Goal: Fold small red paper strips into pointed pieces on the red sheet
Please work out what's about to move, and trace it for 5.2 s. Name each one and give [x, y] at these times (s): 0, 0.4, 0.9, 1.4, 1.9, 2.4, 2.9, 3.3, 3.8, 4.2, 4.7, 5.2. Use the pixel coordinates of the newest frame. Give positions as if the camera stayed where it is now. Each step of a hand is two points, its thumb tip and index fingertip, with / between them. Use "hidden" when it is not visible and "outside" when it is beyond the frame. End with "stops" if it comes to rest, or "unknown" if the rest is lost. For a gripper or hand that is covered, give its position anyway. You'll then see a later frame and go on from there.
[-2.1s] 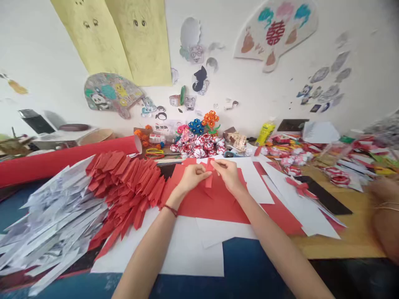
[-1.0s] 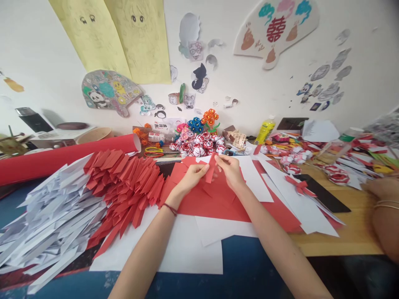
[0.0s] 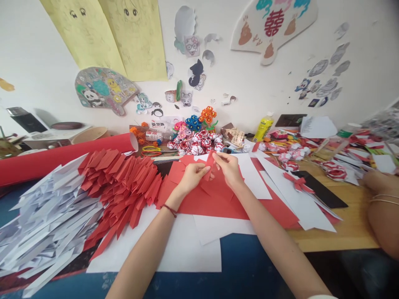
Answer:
small red paper strip: [209, 166] [209, 166] [205, 173] [206, 175] [207, 172] [209, 169] [213, 165] [215, 163] [203, 175] [205, 180] [209, 173] [218, 163]
left hand: [213, 167]/[210, 176] [211, 167]/[205, 178] [203, 160]/[203, 163] [203, 160]/[201, 167] [209, 162]/[211, 169] [212, 165]/[203, 176] [216, 169]/[207, 180] [216, 169]/[205, 185] [200, 159]/[201, 164] [202, 161]/[199, 169] [207, 165]/[205, 171] [213, 168]/[212, 177]
right hand: [214, 154]/[213, 160] [213, 156]/[212, 159] [206, 163]/[206, 165] [207, 162]/[208, 167] [210, 158]/[211, 165] [212, 156]/[213, 164] [218, 152]/[220, 160] [221, 151]/[222, 158] [205, 161]/[207, 169] [203, 164]/[207, 170] [209, 159]/[213, 166] [225, 150]/[227, 159]

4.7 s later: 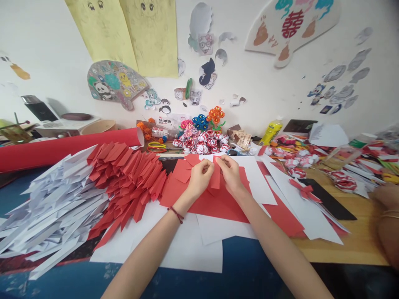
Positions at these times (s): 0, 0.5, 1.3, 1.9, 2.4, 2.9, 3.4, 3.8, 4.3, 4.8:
small red paper strip: [215, 173] [225, 164] [221, 158] [211, 170] [210, 173] [213, 173] stops
left hand: [214, 164]/[211, 171] [219, 169]/[217, 177] [219, 168]/[214, 166] [204, 160]/[203, 163] [204, 164]/[205, 164] [207, 158]/[205, 160] [207, 159]/[205, 163] stops
right hand: [216, 159]/[220, 166] [233, 152]/[234, 161] [222, 156]/[219, 149] [211, 165]/[207, 161] [206, 167]/[209, 172] [208, 166]/[212, 172] [208, 166]/[210, 174] [208, 167]/[209, 173] [208, 166]/[213, 174] [209, 165]/[218, 174]

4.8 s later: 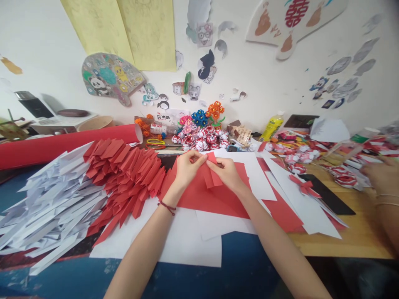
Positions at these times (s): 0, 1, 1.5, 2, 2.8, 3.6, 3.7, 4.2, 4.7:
small red paper strip: [213, 170] [214, 173] [212, 171] [217, 156] [212, 149] [209, 149] [209, 149] [215, 148] [212, 146]
left hand: [207, 155]/[205, 160] [206, 158]/[200, 168] [206, 158]/[207, 160] [212, 167]/[203, 173] [207, 166]/[209, 166] [206, 156]/[202, 162] [206, 156]/[202, 162] [209, 157]/[207, 162] [209, 158]/[204, 162]
right hand: [208, 161]/[218, 171] [209, 163]/[213, 170] [208, 165]/[211, 170] [221, 153]/[222, 156] [216, 158]/[214, 166] [210, 163]/[209, 166] [210, 163]/[208, 167] [211, 162]/[208, 164] [213, 160]/[211, 164]

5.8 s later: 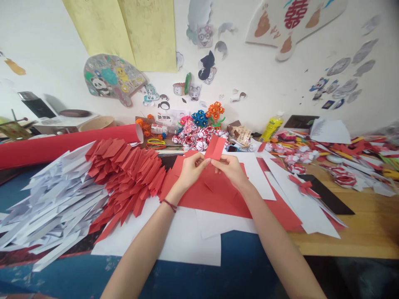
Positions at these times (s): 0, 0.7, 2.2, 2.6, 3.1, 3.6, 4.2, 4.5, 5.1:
small red paper strip: [215, 149] [216, 148] [210, 166] [210, 169] [211, 170] stops
right hand: [211, 161]/[210, 162] [213, 160]/[211, 161] [205, 166]/[212, 172] [206, 164]/[220, 170] [207, 166]/[214, 172] [207, 165]/[212, 172] [208, 163]/[220, 169] stops

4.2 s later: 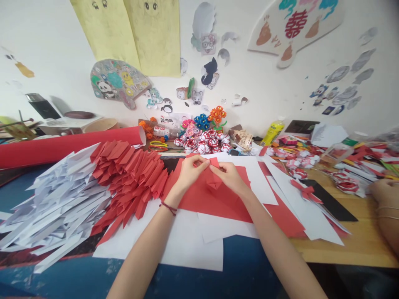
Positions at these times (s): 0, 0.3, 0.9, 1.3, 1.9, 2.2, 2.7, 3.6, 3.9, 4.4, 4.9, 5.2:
small red paper strip: [213, 174] [214, 175] [216, 173] [214, 164] [220, 160] [214, 154] [218, 154] [211, 154] [214, 152] stops
right hand: [211, 166]/[222, 173] [209, 167]/[221, 175] [212, 165]/[222, 173] [209, 170]/[212, 172] [223, 156]/[223, 153] [214, 164]/[214, 164] [216, 162]/[222, 170] [214, 164]/[214, 166] [214, 163]/[213, 165] [212, 165]/[208, 169] stops

